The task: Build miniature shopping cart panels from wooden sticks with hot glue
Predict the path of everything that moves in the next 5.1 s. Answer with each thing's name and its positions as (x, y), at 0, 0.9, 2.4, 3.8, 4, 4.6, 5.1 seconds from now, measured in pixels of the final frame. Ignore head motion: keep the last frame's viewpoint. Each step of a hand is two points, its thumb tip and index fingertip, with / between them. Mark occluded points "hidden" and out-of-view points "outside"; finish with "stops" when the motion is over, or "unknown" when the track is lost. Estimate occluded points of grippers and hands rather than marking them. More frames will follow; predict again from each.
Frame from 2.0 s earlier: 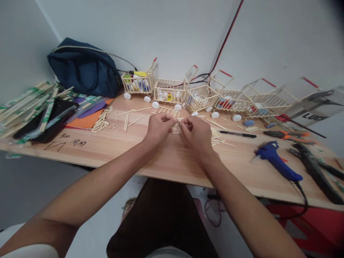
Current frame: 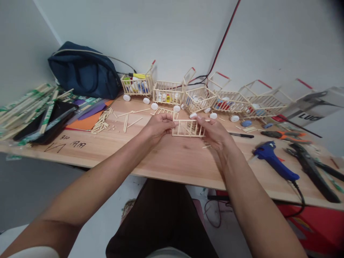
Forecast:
ladder-shaped wooden stick panel: (188, 128) (188, 129) (188, 137) (187, 138) (188, 136) (186, 142) (186, 140)
left hand: (182, 124)/(173, 121) (183, 126)/(178, 122) (184, 132)/(181, 133) (186, 127)/(179, 131) (186, 127)/(180, 130) (186, 127)/(178, 124) (186, 121)/(181, 128)
right hand: (196, 118)/(194, 121) (201, 110)/(190, 121) (186, 127)/(189, 130) (188, 127)/(190, 130) (189, 124)/(190, 130) (184, 132)/(185, 132) (183, 131)/(186, 132)

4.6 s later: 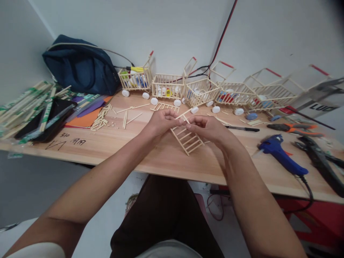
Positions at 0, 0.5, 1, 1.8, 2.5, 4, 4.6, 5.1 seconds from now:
ladder-shaped wooden stick panel: (187, 137) (187, 135) (189, 128) stops
left hand: (187, 122)/(179, 119) (187, 116)/(182, 122) (185, 123)/(179, 122) (184, 121)/(178, 120) (182, 121)/(179, 122) (181, 120)/(177, 120) (180, 120)/(176, 120) (179, 118)/(176, 121)
right hand: (185, 127)/(186, 127) (184, 125)/(187, 127) (190, 117)/(193, 119) (189, 116)/(190, 119) (186, 115)/(188, 119) stops

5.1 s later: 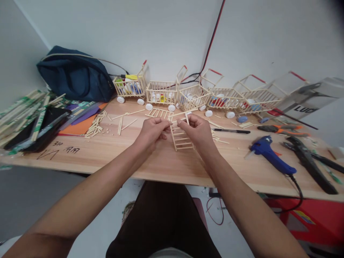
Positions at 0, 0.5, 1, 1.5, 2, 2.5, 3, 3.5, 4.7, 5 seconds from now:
ladder-shaped wooden stick panel: (181, 133) (179, 128) (182, 130) (182, 130) (181, 130) (181, 130) (184, 126) (180, 125) (174, 139) (177, 140)
left hand: (172, 123)/(170, 126) (173, 117)/(173, 124) (171, 122)/(172, 123) (174, 125)/(171, 121) (171, 127)/(171, 120) (169, 118)/(169, 114) (171, 120)/(172, 118) (173, 124)/(177, 124) (176, 133)/(169, 136) (177, 134)/(172, 136)
right hand: (178, 122)/(181, 125) (181, 119)/(183, 123) (182, 118)/(183, 122) (181, 119)/(182, 123) (179, 120)/(180, 123) (180, 120)/(181, 123) (184, 116)/(184, 118) (178, 123)/(177, 122) (182, 140)/(181, 130) (186, 133)/(181, 130)

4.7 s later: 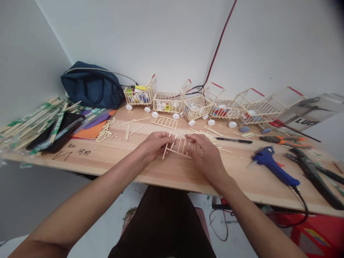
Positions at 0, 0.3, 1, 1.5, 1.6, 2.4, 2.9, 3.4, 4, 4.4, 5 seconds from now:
ladder-shaped wooden stick panel: (179, 145) (182, 147) (181, 148) (182, 148) (182, 149) (186, 151) (190, 153) (192, 152) stops
left hand: (181, 140)/(175, 143) (183, 141)/(177, 143) (182, 142)/(178, 144) (181, 145)/(179, 142) (181, 145)/(180, 142) (183, 144)/(181, 144) (187, 146)/(183, 144) (188, 143)/(184, 143) stops
right hand: (186, 147)/(185, 138) (190, 141)/(186, 138) (187, 139)/(185, 142) (185, 139)/(183, 142) (185, 138)/(183, 142) (185, 140)/(188, 142) (187, 142)/(189, 144) (186, 140)/(188, 142) (186, 139)/(190, 142) stops

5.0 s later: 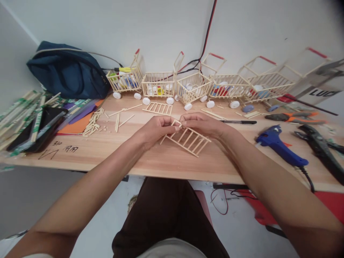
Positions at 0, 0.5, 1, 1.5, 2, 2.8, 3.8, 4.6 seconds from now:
ladder-shaped wooden stick panel: (189, 140) (185, 139) (186, 135) (184, 136) (180, 135) (182, 132) (169, 118) (169, 117)
short wooden stick: hidden hidden hidden (178, 123) (175, 122) (177, 126) (214, 130) (207, 132)
left hand: (183, 130)/(180, 130) (182, 129)/(178, 125) (181, 126)/(174, 129) (182, 128)/(177, 128) (179, 122)/(175, 127) (175, 124)/(173, 131) (161, 114)/(161, 116) (160, 114)/(161, 113)
right hand: (180, 125)/(186, 128) (181, 125)/(186, 128) (182, 119)/(185, 125) (180, 123)/(185, 127) (180, 120)/(175, 119) (184, 115)/(187, 121) (219, 132)/(218, 130) (218, 132)/(210, 132)

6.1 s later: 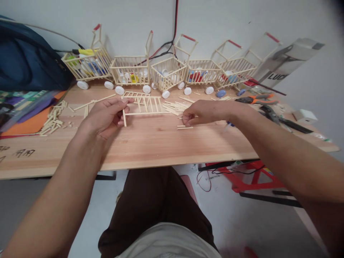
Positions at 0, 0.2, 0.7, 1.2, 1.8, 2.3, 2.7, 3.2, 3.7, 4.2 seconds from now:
ladder-shaped wooden stick panel: (144, 107) (142, 106) (150, 110) (150, 114) (144, 121) (145, 123) (145, 122) (151, 120) stops
short wooden stick: (182, 118) (182, 116) (166, 104) (160, 111) (142, 115) (142, 118) (141, 119) (143, 112) (152, 90) (153, 90)
blue hot glue gun: (231, 123) (231, 123) (231, 123) (231, 123) (231, 123) (231, 123) (231, 123) (231, 123) (231, 123) (251, 115)
left hand: (132, 102)/(134, 102) (131, 102)/(133, 102) (135, 102)/(140, 104) (139, 109)/(140, 113) (138, 115)/(136, 124) (140, 116)/(136, 123) (141, 116)/(135, 125) (134, 113)/(133, 116) (159, 99)/(154, 99) (158, 94)/(155, 96)
right hand: (191, 125)/(190, 126) (191, 123)/(190, 124) (167, 109)/(172, 111) (158, 113)/(163, 115) (143, 115)/(147, 121) (142, 115)/(147, 123) (143, 115)/(147, 123) (145, 107)/(150, 114) (213, 108)/(213, 102) (244, 119)/(252, 118)

